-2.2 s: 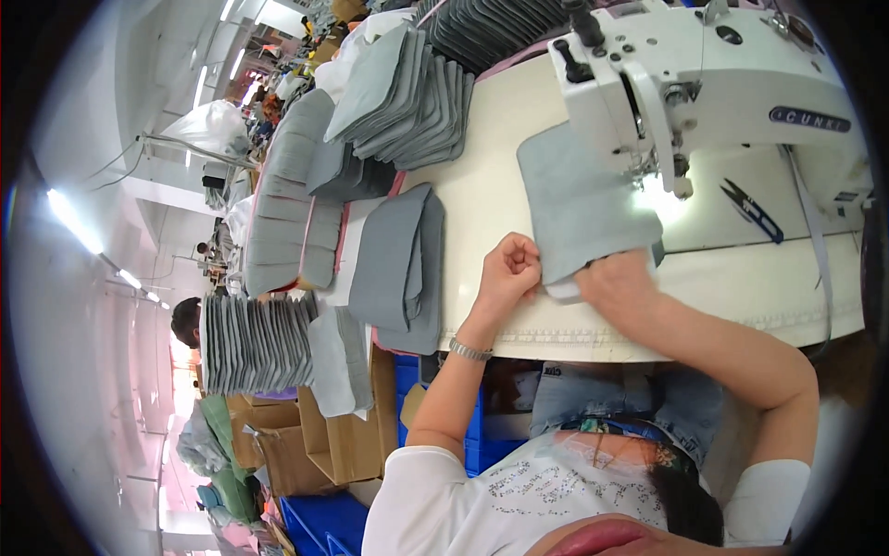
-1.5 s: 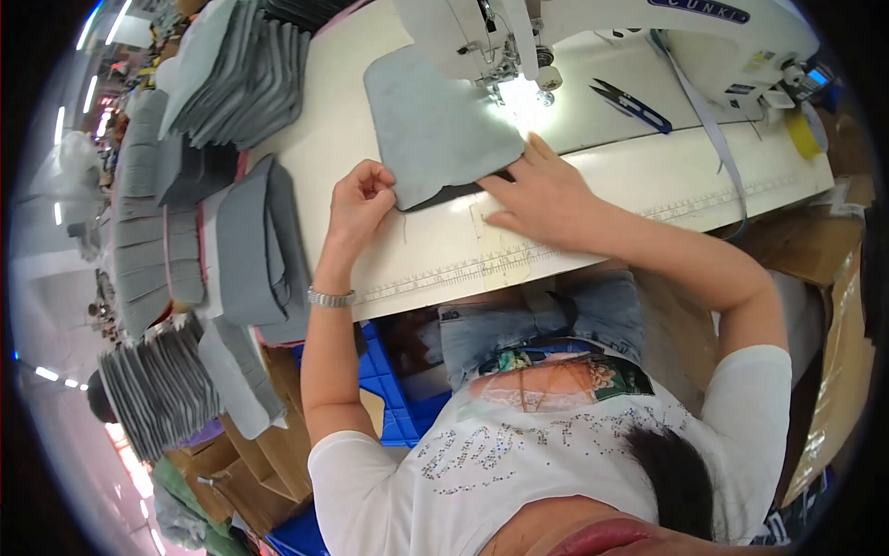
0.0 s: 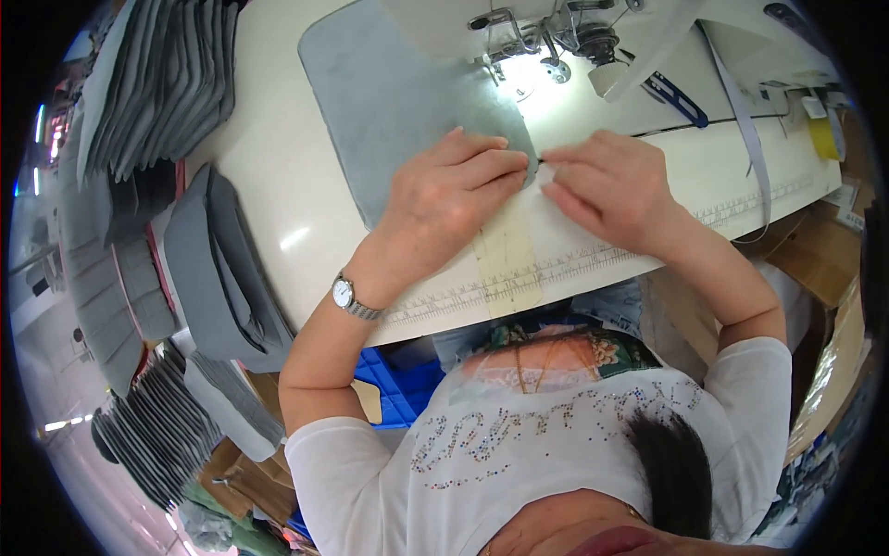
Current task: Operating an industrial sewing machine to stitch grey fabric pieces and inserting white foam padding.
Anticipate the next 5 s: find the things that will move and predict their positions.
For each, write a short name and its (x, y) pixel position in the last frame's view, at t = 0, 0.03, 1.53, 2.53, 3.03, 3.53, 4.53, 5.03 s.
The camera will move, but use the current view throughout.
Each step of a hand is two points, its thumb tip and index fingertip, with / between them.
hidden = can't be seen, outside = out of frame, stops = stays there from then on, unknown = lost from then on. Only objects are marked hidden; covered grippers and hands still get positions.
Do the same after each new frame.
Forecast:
two-layer grey stitched fabric panel: (410, 118) (409, 115) (403, 88) (367, 73) (367, 129) (371, 140) (389, 161) (398, 154)
left hand: (497, 189)/(514, 174) (497, 189)/(516, 174) (483, 162)/(506, 145) (475, 118)/(497, 100) (483, 136)/(499, 107) (472, 136)/(465, 121) (501, 148)/(506, 115) (429, 121)/(417, 77)
right hand: (558, 193)/(561, 177) (561, 186)/(560, 168) (565, 136)/(535, 135) (553, 108)/(526, 94) (560, 95)/(525, 86) (512, 119)/(496, 108) (555, 108)/(530, 95) (555, 90)/(537, 73)

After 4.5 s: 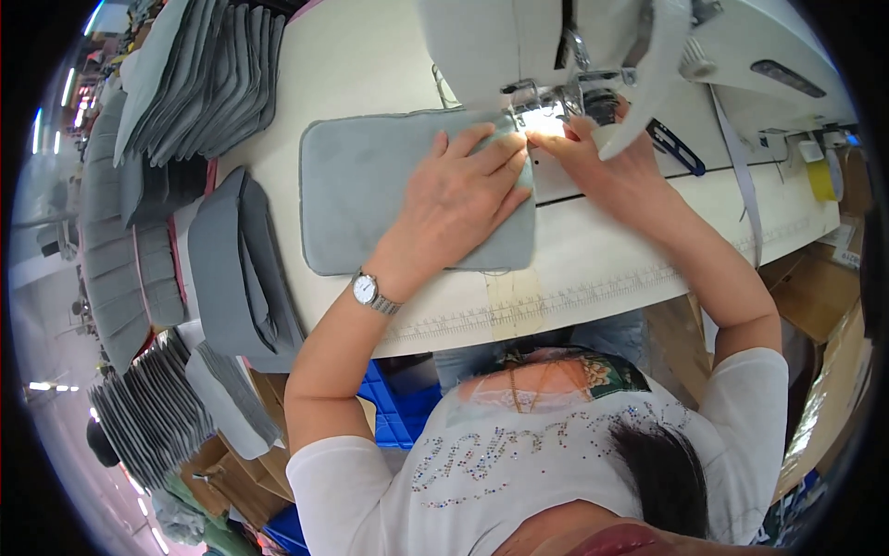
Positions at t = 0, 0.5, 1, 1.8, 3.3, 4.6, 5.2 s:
two-layer grey stitched fabric panel: (414, 192) (423, 186) (412, 199) (416, 200) (411, 148) (401, 131) (393, 116)
left hand: (515, 189)/(522, 160) (454, 160)/(446, 118) (333, 228)/(289, 173) (339, 238)/(288, 174) (328, 175)/(291, 128) (322, 152)/(300, 116) (327, 148)/(297, 124)
right hand: (566, 155)/(545, 142) (567, 139)/(552, 122) (537, 271)/(523, 207) (553, 212)/(544, 169) (558, 160)/(538, 145) (560, 159)/(530, 133) (566, 156)/(529, 130)

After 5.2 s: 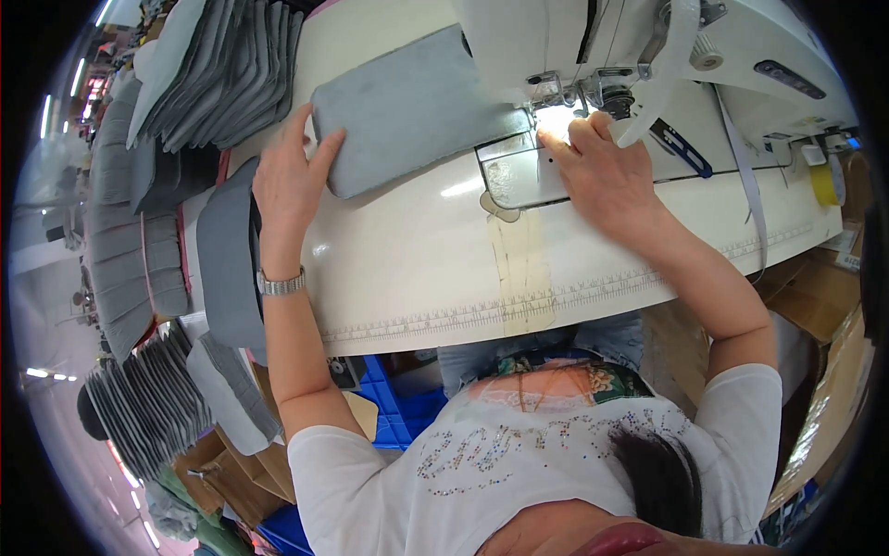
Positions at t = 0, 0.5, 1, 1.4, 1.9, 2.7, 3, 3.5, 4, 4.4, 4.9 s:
two-layer grey stitched fabric panel: (410, 111) (415, 175) (448, 207) (467, 201) (435, 248) (323, 269) (347, 270) (426, 281) (455, 301) (466, 310) (479, 316)
blue-handled thread snips: (681, 149) (681, 149) (681, 149) (681, 149) (681, 149) (681, 149) (681, 149) (664, 130) (533, 240) (499, 283) (511, 291)
left hand: (341, 141)/(312, 117) (368, 155)/(359, 117) (403, 223)/(373, 153) (412, 233)/(372, 171) (460, 284)/(448, 217) (281, 361)/(260, 325) (290, 354)/(273, 315) (439, 244)/(418, 196) (432, 297)/(404, 250) (440, 315)/(415, 268) (454, 327)/(431, 280)
right hand: (578, 156)/(543, 130) (578, 162)/(545, 140) (576, 160)/(548, 141) (582, 158)/(553, 139) (580, 151)/(557, 135) (571, 150)/(557, 136) (580, 153)/(571, 140) (677, 146)/(669, 115) (546, 233)/(519, 226) (500, 280)/(490, 272) (506, 284)/(499, 296)

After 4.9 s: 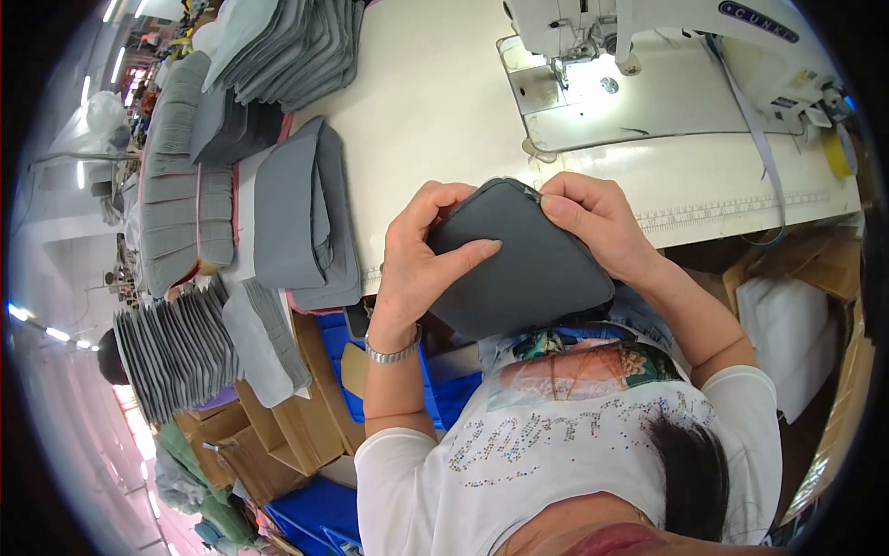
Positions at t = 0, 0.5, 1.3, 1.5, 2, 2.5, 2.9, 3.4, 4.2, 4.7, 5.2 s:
two-layer grey stitched fabric panel: (517, 260) (518, 271) (480, 219) (474, 222) (473, 210) (476, 215) (374, 165) (216, 17) hidden hidden hidden
blue-handled thread snips: (545, 199) (544, 207) (624, 156) (687, 142) (729, 127) stops
dark grey fabric piece: (286, 211) (286, 211) (286, 211) (286, 211) (286, 211) (286, 211) (286, 211) (286, 211) (290, 212) (330, 195) (414, 182)
left hand: (494, 246)/(476, 202) (501, 258)/(490, 212) (435, 149)/(407, 106) (335, 207)/(326, 185) (487, 283)/(469, 229) (425, 289)/(436, 256) (357, 231)/(342, 205) (205, 60)/(203, 55) (327, 197)/(307, 199) (380, 218)/(377, 216) (260, 321)/(262, 320)
right hand: (541, 203)/(535, 221) (541, 217)/(537, 224) (613, 164)/(610, 158) (677, 141)/(681, 126) (576, 174)/(555, 133) (625, 157)/(615, 132) (637, 163)/(626, 139) (629, 186)/(626, 172) (629, 174)/(622, 162) (392, 184)/(401, 166) (442, 135)/(441, 122)

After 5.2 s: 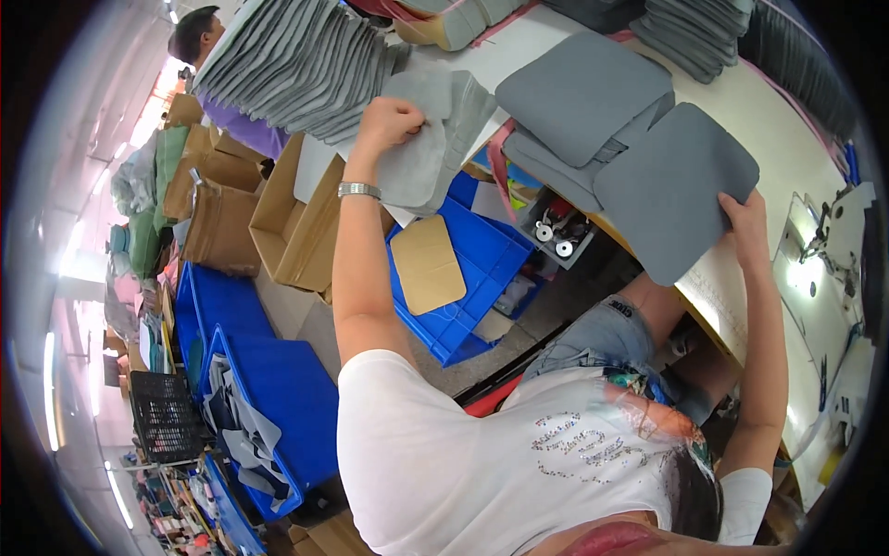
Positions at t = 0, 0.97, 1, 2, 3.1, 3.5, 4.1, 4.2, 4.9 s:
dark grey fabric piece: (676, 188) (739, 345) (742, 349) (782, 271) hidden hidden hidden hidden hidden
light grey fabric piece: (414, 142) (712, 282) (720, 284) (744, 282) (750, 291) (742, 283) (749, 277) (751, 275) (760, 273)
left hand: (420, 118)/(419, 120) (739, 224)/(741, 206) (746, 218)/(750, 196) (751, 225)/(747, 211) (770, 233)/(772, 225) (776, 262)/(777, 256) (778, 251)/(779, 244) (778, 247)/(781, 238) (789, 232)/(789, 217)
right hand: (723, 190)/(722, 180) (746, 266)/(739, 257) (748, 272)/(741, 263) (752, 299)/(753, 294) (761, 312)/(764, 310) (759, 338)/(762, 319) (760, 327)/(765, 316) (763, 322)/(768, 312) (778, 310)/(782, 294)

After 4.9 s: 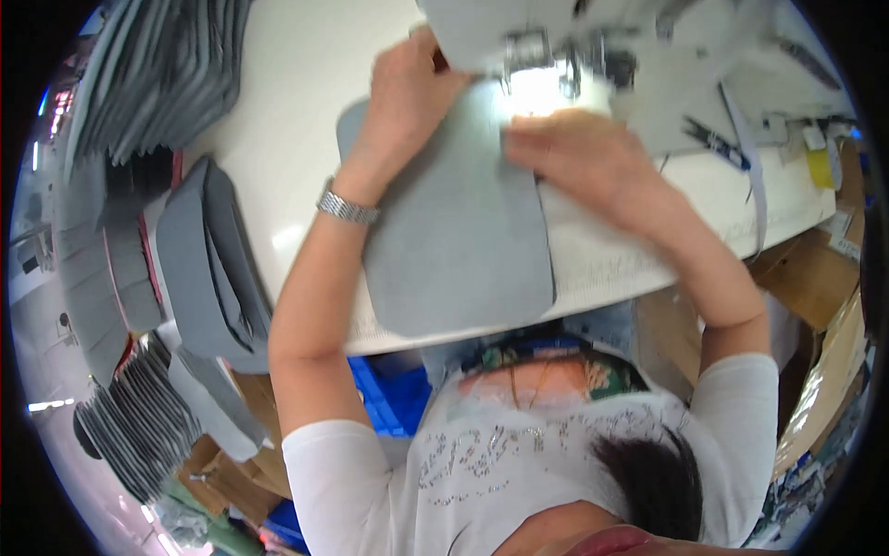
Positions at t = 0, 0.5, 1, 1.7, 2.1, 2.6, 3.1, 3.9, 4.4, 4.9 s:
light grey fabric piece: (451, 208) (450, 208) (452, 218) (449, 221) (449, 212) (449, 206) (448, 200) (433, 141) (410, 92) (369, 82)
left hand: (465, 66)/(447, 53) (495, 313)/(512, 297) (495, 312)/(518, 300) (494, 319)/(520, 305) (504, 296)/(518, 286) (507, 202)/(498, 191) (504, 216)/(522, 180) (482, 247)/(508, 226) (465, 176)/(487, 163) (470, 134)/(487, 121)
right hand: (547, 166)/(531, 147) (606, 275)/(606, 266) (579, 302)/(566, 298) (566, 300)/(560, 288) (561, 294)/(564, 287) (570, 329)/(561, 314) (576, 316)/(581, 307) (567, 238)/(554, 218) (561, 173)/(539, 155) (553, 136)/(539, 114)

